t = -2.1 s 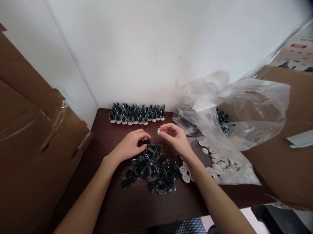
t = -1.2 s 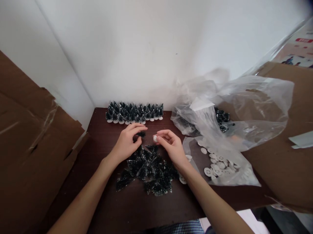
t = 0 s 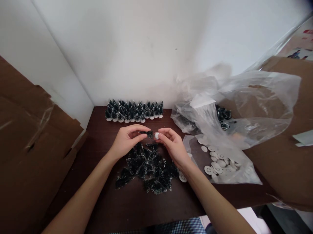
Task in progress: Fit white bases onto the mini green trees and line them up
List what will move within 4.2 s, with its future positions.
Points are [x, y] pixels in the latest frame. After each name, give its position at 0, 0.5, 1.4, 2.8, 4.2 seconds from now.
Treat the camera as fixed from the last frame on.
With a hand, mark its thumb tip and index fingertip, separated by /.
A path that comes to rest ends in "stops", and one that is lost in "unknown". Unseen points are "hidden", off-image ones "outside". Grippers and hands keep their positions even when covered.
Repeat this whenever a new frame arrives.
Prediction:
left hand: [148, 135]/[150, 131] [148, 135]/[150, 132] [148, 136]/[150, 132] [148, 135]/[149, 124] [147, 133]/[142, 118]
right hand: [157, 134]/[159, 132] [158, 134]/[160, 131] [158, 134]/[159, 132] [155, 139]/[159, 133] [153, 144]/[156, 130]

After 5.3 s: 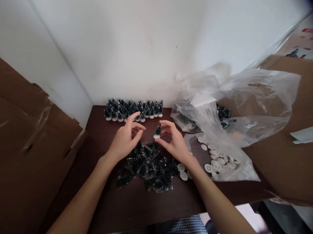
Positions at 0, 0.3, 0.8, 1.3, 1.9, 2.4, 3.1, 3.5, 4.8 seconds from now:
mini green tree: [158, 130] [153, 119] [148, 115] stops
white round base: [156, 136] [152, 124] [148, 121] stops
white round base: hidden hidden hidden hidden hidden [175, 145] [174, 144] [169, 144] [154, 135]
left hand: [143, 131]/[141, 113] [142, 134]/[143, 114] [142, 135]/[142, 114] [145, 135]/[143, 113] [145, 135]/[143, 114] [146, 138]/[151, 131] [149, 146]/[155, 140] stops
right hand: [156, 139]/[158, 123] [153, 126]/[151, 113] [152, 121]/[149, 114] [153, 120]/[149, 111] [157, 121]/[153, 113] [163, 128]/[159, 124] [179, 144]/[172, 138] [173, 146]/[168, 141] [153, 137]/[154, 134]

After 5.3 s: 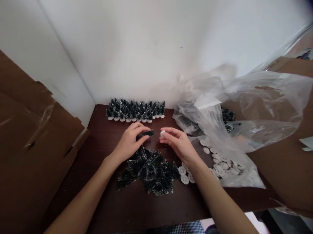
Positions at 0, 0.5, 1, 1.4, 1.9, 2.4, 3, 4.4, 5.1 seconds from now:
mini green tree: [148, 133] [152, 132] [152, 133] [153, 133] [153, 134] [154, 134] [155, 135] [160, 131] [156, 115]
white round base: [162, 133] [162, 133] [162, 134] [161, 134] [161, 134] [160, 135] [160, 136] [158, 137] [156, 121]
left hand: [148, 135]/[151, 131] [151, 133]/[154, 129] [150, 133]/[155, 129] [151, 133]/[155, 129] [151, 134]/[156, 129] [151, 135]/[157, 130] [152, 136]/[158, 131] [147, 130]/[150, 123] [144, 130]/[149, 122]
right hand: [161, 134]/[161, 130] [163, 131]/[160, 131] [163, 131]/[160, 131] [162, 131]/[159, 131] [162, 132]/[159, 132] [160, 133]/[158, 133] [160, 134]/[158, 134] [157, 141]/[158, 124] [158, 122]/[155, 111]

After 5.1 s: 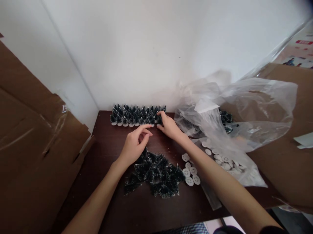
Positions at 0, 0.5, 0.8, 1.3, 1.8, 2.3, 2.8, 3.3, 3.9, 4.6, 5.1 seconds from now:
mini green tree: hidden hidden hidden [142, 157] [143, 150] [140, 146] [142, 146] [141, 145] [143, 139] [150, 138] [153, 135]
white round base: [185, 157] [185, 157] [185, 157] [185, 157] [185, 158] [157, 145] [161, 150] [160, 148] [160, 148] [162, 147] [162, 137]
left hand: [148, 134]/[152, 127] [148, 135]/[152, 127] [147, 135]/[149, 133] [148, 147]/[150, 143] [143, 144]/[149, 142] [135, 150]/[145, 149] [137, 150]/[150, 148] [139, 148]/[149, 147] [145, 139]/[148, 137] [151, 138]/[153, 137] [154, 137]/[150, 134]
right hand: [160, 126]/[157, 116] [160, 125]/[159, 115] [160, 127]/[160, 115] [188, 156]/[185, 153] [191, 157]/[184, 153] [168, 142]/[165, 142] [163, 149]/[156, 145] [164, 151]/[156, 146] [161, 152]/[157, 146] [162, 149]/[159, 146] [162, 139]/[160, 137]

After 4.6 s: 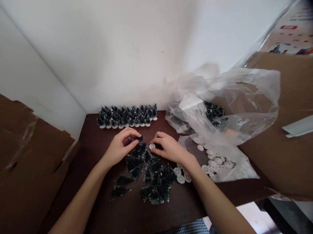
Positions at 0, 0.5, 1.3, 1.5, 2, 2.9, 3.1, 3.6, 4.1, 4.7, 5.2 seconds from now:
white round base: [152, 147] [150, 137] [150, 136] [150, 136] [149, 137] [149, 137] [150, 137] [149, 137] stops
right hand: [152, 149]/[150, 146] [150, 139]/[149, 137] [150, 136]/[147, 135] [150, 136]/[147, 135] [149, 136]/[147, 136] [150, 137]/[146, 136] [150, 137]/[146, 136] [149, 137]/[147, 136] stops

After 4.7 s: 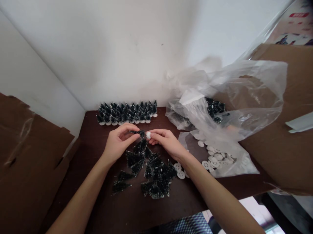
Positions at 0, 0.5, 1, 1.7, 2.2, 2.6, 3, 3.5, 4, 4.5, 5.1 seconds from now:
mini green tree: [140, 133] [141, 134] [141, 134] [141, 134] [141, 135] [140, 134] [141, 133] [143, 135] [146, 137] [158, 126] [153, 116]
white round base: [148, 135] [148, 135] [148, 135] [148, 135] [147, 136] [147, 136] [146, 137] [146, 141] [147, 143] [157, 132] [153, 120]
left hand: [140, 135]/[139, 132] [140, 136]/[140, 134] [141, 136]/[140, 133] [141, 136]/[140, 134] [142, 136]/[141, 134] [141, 135]/[138, 125] [141, 135]/[136, 122] [143, 137]/[140, 124] [144, 137]/[142, 124] [135, 130]/[133, 122] [141, 138]/[142, 129]
right hand: [148, 134]/[145, 135] [148, 135]/[145, 134] [148, 134]/[145, 134] [147, 135]/[146, 134] [146, 137]/[145, 135] [146, 139]/[146, 134] [146, 142]/[145, 131] [146, 144]/[143, 125] [146, 147]/[140, 129] [157, 134]/[155, 120] [156, 121]/[155, 112]

